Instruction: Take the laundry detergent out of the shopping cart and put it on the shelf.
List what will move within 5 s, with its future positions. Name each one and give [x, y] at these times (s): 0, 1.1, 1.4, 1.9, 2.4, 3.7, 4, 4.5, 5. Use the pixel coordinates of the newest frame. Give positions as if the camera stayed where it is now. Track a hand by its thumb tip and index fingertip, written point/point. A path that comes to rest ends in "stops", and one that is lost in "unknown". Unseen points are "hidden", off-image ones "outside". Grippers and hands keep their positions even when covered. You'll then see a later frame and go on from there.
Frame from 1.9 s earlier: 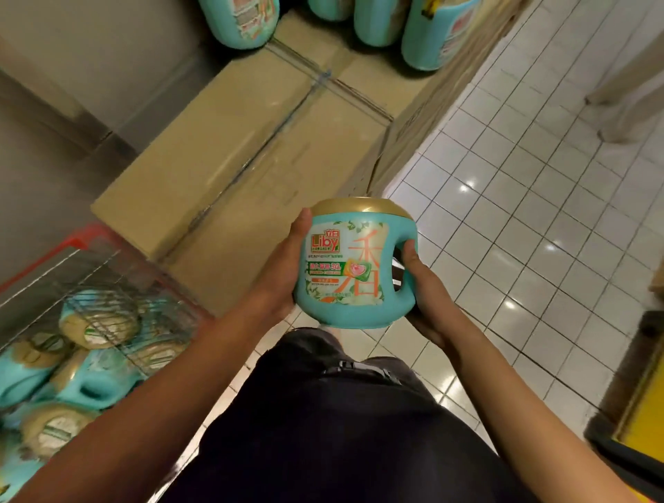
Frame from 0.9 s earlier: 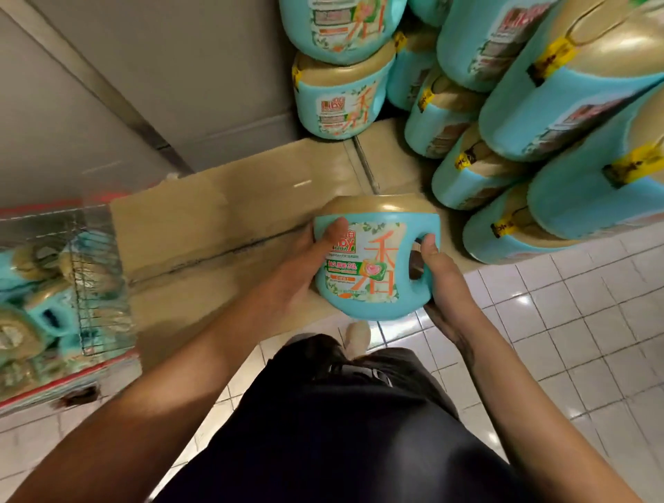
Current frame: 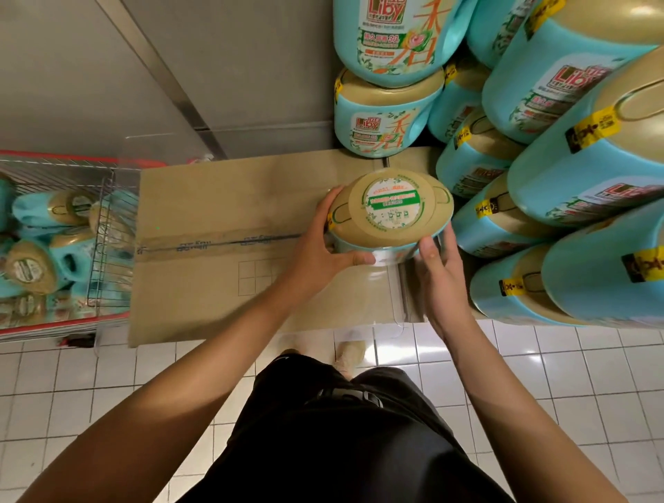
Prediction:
teal detergent bottle with gold lid: [389, 216] [398, 147] [388, 164] stops
left hand: [375, 263]/[345, 192] [384, 187]/[346, 139] [334, 228]/[311, 199] [113, 383]/[122, 369] outside outside outside outside outside
right hand: [417, 235]/[432, 210] [427, 172]/[417, 170] [394, 220]/[392, 227] [200, 311]/[196, 315] outside outside outside outside outside/[11, 240]

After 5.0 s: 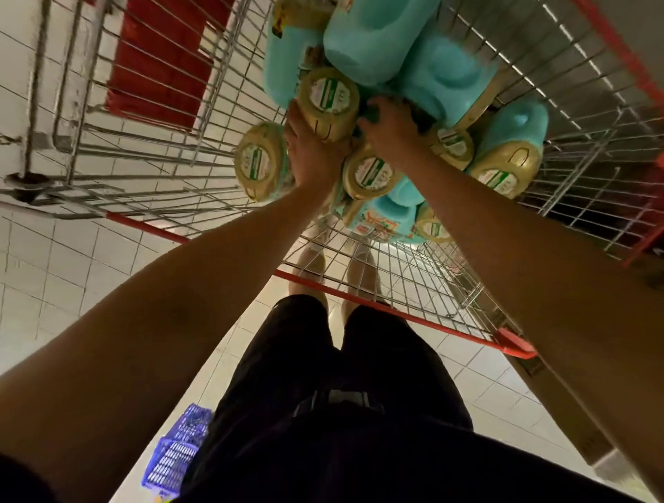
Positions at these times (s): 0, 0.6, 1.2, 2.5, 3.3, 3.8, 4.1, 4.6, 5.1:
teal detergent bottle with gold lid: [328, 109] [298, 148] [333, 195] [464, 481] outside outside outside outside outside
left hand: [355, 138]/[292, 111] [311, 159]/[263, 130] [302, 204]/[288, 169] outside/[518, 486] outside outside outside outside outside
right hand: [358, 120]/[369, 108] [371, 131]/[368, 127] [388, 145]/[360, 160] outside outside outside outside outside outside

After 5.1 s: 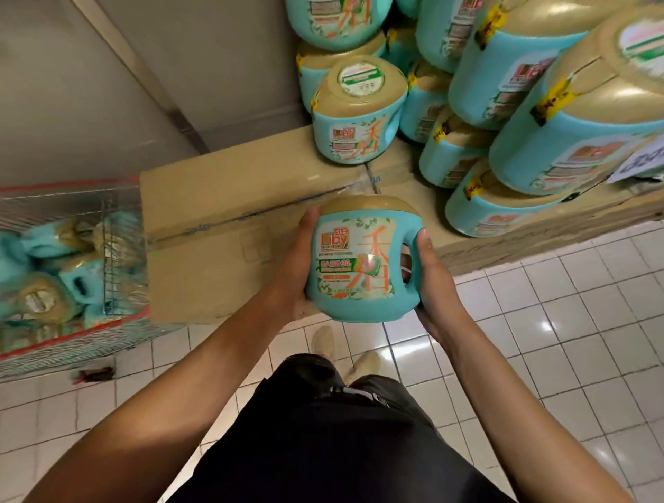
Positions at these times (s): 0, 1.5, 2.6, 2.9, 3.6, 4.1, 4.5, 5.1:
teal detergent bottle with gold lid: [364, 258] outside [354, 38] stops
left hand: [317, 210]/[353, 234] outside [236, 270]/[255, 257] [198, 446]/[220, 417] outside outside outside outside
right hand: [420, 230]/[387, 250] [355, 53]/[391, 27] [355, 253]/[357, 224] [339, 370]/[331, 341] outside [13, 496]/[12, 491] outside outside

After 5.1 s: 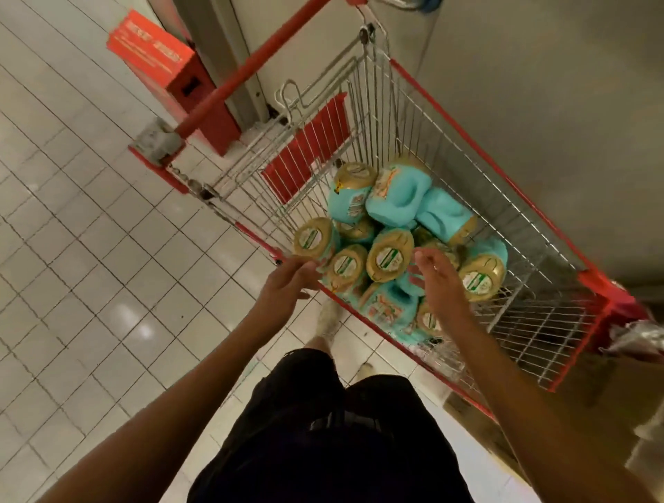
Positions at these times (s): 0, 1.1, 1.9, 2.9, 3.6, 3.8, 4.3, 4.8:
teal detergent bottle with gold lid: [398, 193] [392, 197] [406, 265] outside outside outside outside outside
left hand: [310, 263]/[321, 266] [357, 194]/[357, 202] [387, 204]/[401, 233] outside outside outside outside outside
right hand: [418, 258]/[411, 260] [407, 191]/[408, 198] [456, 260]/[436, 260] outside outside outside outside outside

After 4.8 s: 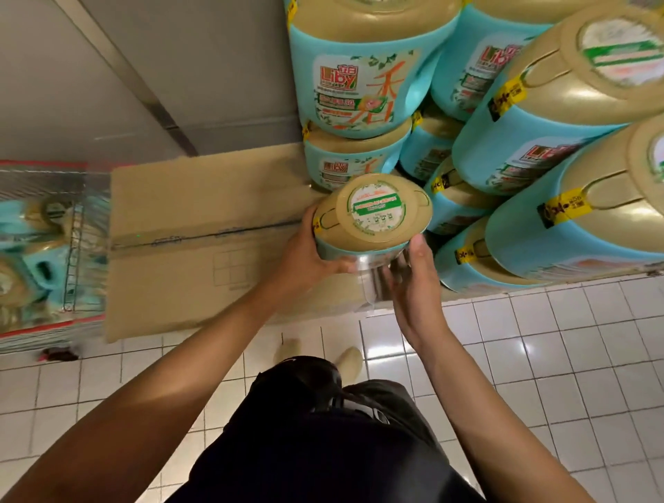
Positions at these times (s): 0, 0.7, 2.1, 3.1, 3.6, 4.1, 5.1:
teal detergent bottle with gold lid: [371, 220] [374, 190] hidden hidden hidden hidden hidden
teal detergent bottle with gold lid: [1, 279] [1, 279] [1, 279] [1, 279] [1, 279] [4, 276] outside
left hand: [363, 269]/[334, 200] [350, 249]/[328, 201] outside outside outside outside outside
right hand: [411, 235]/[404, 225] [399, 233]/[393, 230] outside outside outside outside/[12, 252] outside

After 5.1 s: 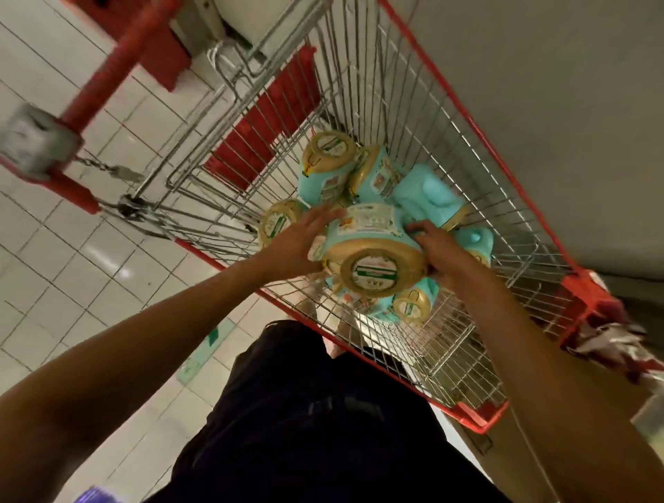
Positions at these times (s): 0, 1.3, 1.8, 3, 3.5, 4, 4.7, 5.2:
teal detergent bottle with gold lid: [373, 251] [436, 316] [521, 454] outside outside outside outside outside
left hand: [336, 263]/[340, 215] [414, 273]/[418, 278] [527, 396]/[514, 393] outside outside outside outside outside
right hand: [404, 236]/[402, 229] [509, 328]/[480, 306] [585, 499]/[559, 457] outside outside outside outside outside

